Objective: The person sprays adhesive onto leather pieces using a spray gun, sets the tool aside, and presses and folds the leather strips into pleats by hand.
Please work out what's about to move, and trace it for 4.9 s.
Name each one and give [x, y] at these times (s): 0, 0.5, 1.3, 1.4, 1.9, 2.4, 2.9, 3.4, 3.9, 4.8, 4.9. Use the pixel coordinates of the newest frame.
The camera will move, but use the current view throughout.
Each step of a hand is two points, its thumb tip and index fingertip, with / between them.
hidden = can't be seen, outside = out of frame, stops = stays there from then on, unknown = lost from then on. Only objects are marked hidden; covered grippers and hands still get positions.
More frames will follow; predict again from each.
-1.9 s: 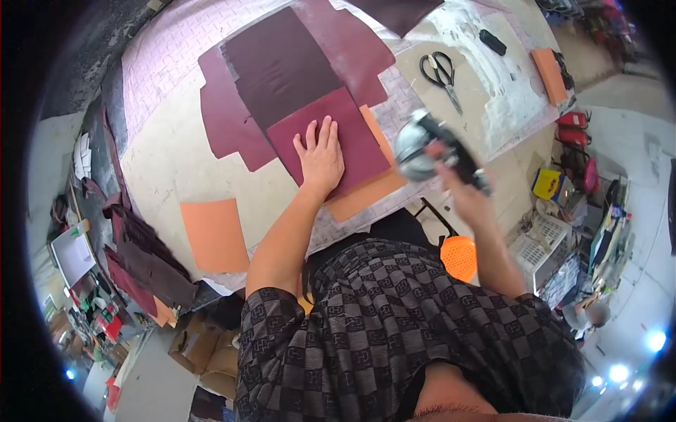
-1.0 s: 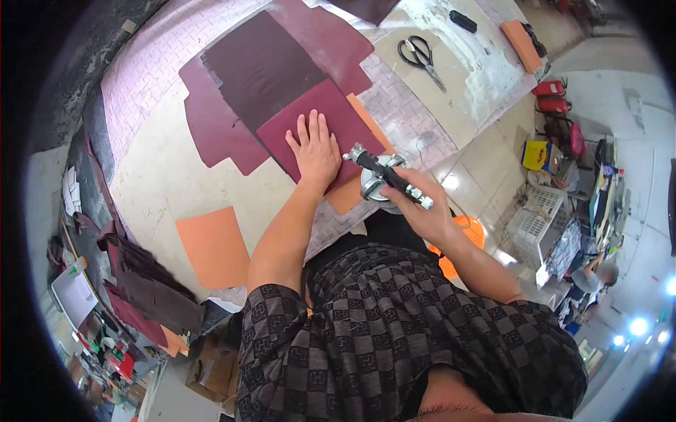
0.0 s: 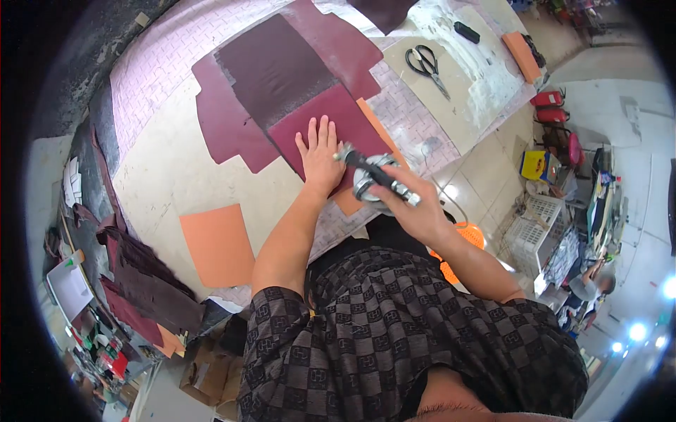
metal spray gun: [374, 176] [358, 172] [357, 152] [368, 139] [338, 147] [364, 116] [363, 99] [329, 104] [317, 99] [313, 77] [328, 68]
left hand: [340, 143]/[329, 122] [330, 148]/[326, 126] [330, 146]/[329, 127] [329, 145]/[327, 126] [329, 163]/[328, 133] [328, 148]/[326, 128] [332, 147]/[329, 127] [334, 152]/[333, 133] [332, 153]/[331, 138] [333, 148]/[332, 130] [334, 147]/[332, 127]
right hand: [372, 192]/[377, 170] [354, 186]/[358, 164] [347, 161]/[351, 138] [359, 142]/[364, 129] [327, 157]/[331, 134] [353, 111]/[357, 104] [350, 91]/[355, 88] [315, 101]/[319, 96] [299, 97]/[307, 90] [297, 69]/[303, 65] [311, 60]/[317, 56]

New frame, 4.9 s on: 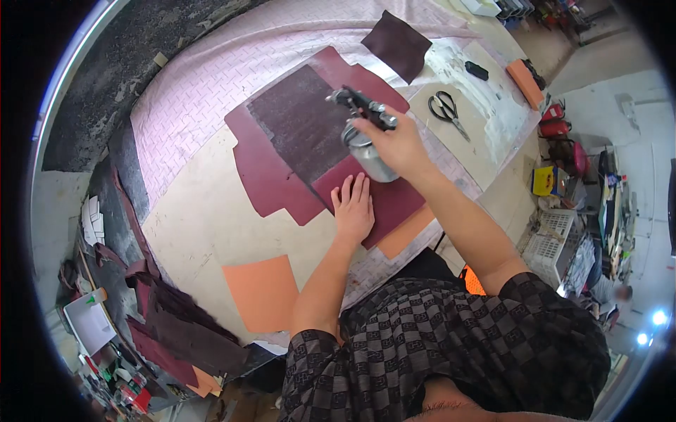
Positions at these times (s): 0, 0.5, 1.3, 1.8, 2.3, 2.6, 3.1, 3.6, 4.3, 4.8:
metal spray gun: [362, 126] [351, 140] [477, 62] [481, 69] stops
long dark brown leather sheet: [304, 120] [304, 120] [304, 120] [311, 138] [311, 143] stops
left hand: [369, 198]/[366, 180] [364, 199]/[360, 180] [376, 194]/[362, 181] [372, 202]/[354, 188] [369, 202]/[351, 190] [324, 203]/[316, 192] [300, 195]/[296, 180] [294, 204]/[294, 194] [306, 205]/[306, 186] [333, 200]/[322, 180]
right hand: [354, 124]/[357, 118] [350, 142]/[351, 132] [492, 61]/[488, 55] [338, 172]/[329, 163] [334, 182]/[332, 176] [330, 180]/[324, 176] [334, 178]/[324, 178] [337, 178]/[324, 178] [337, 177]/[323, 176] [342, 174]/[327, 172]

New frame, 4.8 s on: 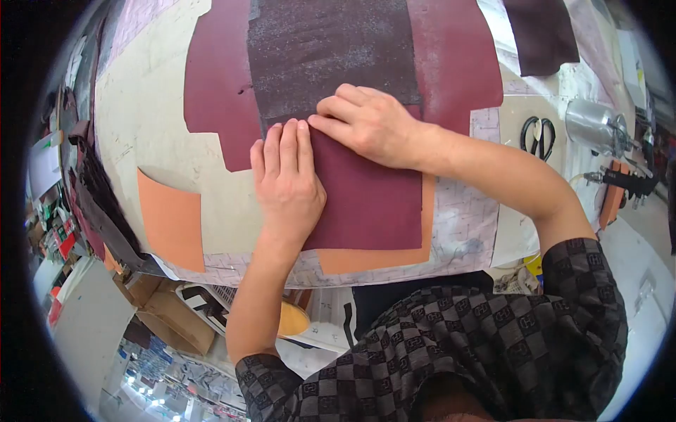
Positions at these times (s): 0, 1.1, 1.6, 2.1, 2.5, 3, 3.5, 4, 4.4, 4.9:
long dark brown leather sheet: [333, 56] [339, 49] [335, 46] [332, 46] [334, 51] [340, 56] [338, 48] [338, 39] stops
left hand: [304, 161]/[302, 123] [339, 159]/[351, 115] [296, 135]/[270, 91] [294, 135]/[282, 98] [266, 124]/[280, 106] [289, 153]/[306, 112] [305, 148]/[312, 103] [326, 144]/[334, 103] [331, 143]/[331, 110] [349, 155]/[345, 117]
right hand: [341, 131]/[317, 115] [430, 134]/[406, 115] [329, 114]/[327, 102] [322, 116]/[317, 108] [334, 118]/[317, 110] [343, 123]/[318, 111] [377, 122]/[351, 107] [436, 120]/[410, 105] [406, 130]/[391, 105] [425, 152]/[417, 116]

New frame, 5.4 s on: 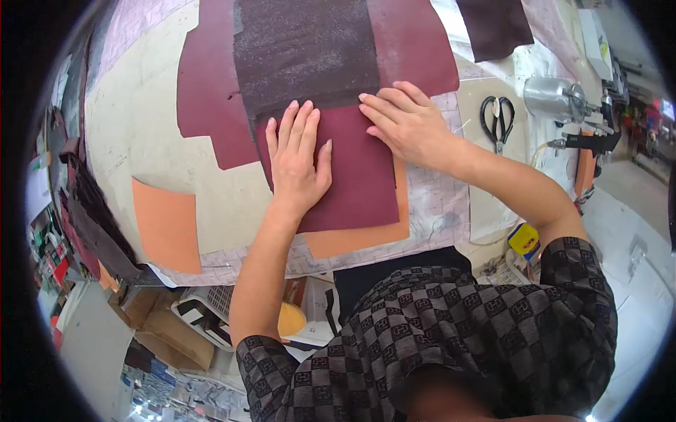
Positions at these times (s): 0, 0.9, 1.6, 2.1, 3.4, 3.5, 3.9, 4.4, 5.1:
left hand: [325, 143]/[317, 112] [268, 117]/[262, 93] [238, 129]/[246, 98] [281, 133]/[284, 94] [268, 110]/[253, 77] [267, 112]/[260, 83] [247, 98]/[256, 86] [229, 123]/[237, 92] [297, 117]/[300, 84]
right hand: [373, 132]/[365, 106] [301, 101]/[299, 93] [314, 105]/[294, 97] [344, 99]/[320, 89] [307, 93]/[301, 87] [307, 93]/[300, 85] [309, 88]/[294, 84] [314, 93]/[291, 84] [349, 81]/[325, 73]

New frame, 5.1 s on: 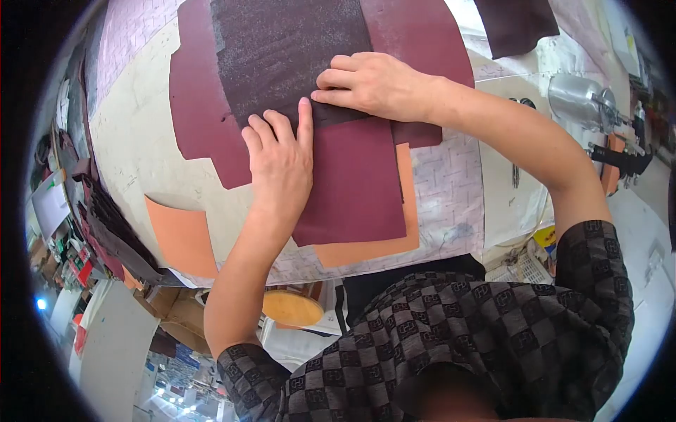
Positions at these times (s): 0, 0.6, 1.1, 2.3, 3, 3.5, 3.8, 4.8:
left hand: [294, 141]/[293, 105] [289, 144]/[288, 106] [295, 145]/[278, 115] [235, 115]/[239, 105] [241, 138]/[243, 104] [266, 134]/[265, 99] [295, 128]/[294, 89] [256, 116]/[240, 86]
right hand: [345, 100]/[317, 94] [359, 124]/[332, 100] [393, 136]/[376, 99] [279, 99]/[271, 97] [291, 104]/[270, 99] [332, 94]/[305, 85] [352, 84]/[323, 76] [287, 93]/[283, 87]

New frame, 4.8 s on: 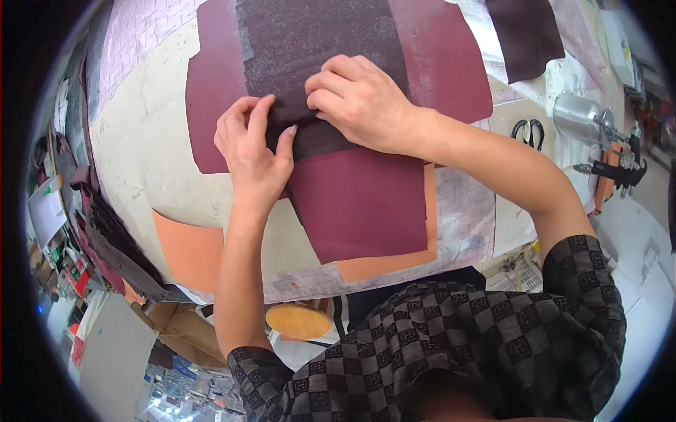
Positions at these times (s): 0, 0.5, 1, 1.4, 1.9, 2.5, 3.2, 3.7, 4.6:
long dark brown leather sheet: [322, 73] [323, 75] [324, 71] [324, 66] [326, 58] [324, 65] [321, 73] [323, 68] [328, 63]
left hand: [285, 131]/[271, 98] [262, 111]/[271, 99] [246, 139]/[246, 102] [299, 137]/[301, 95] [328, 130]/[336, 89] [285, 121]/[260, 83] [256, 104]/[265, 91] [271, 129]/[274, 90] [330, 117]/[326, 83]
right hand: [323, 109]/[319, 103] [319, 99]/[308, 96] [324, 107]/[304, 97] [366, 95]/[340, 86] [400, 87]/[375, 78] [311, 97]/[305, 88] [308, 91]/[296, 88] [320, 102]/[299, 92] [402, 80]/[372, 68]

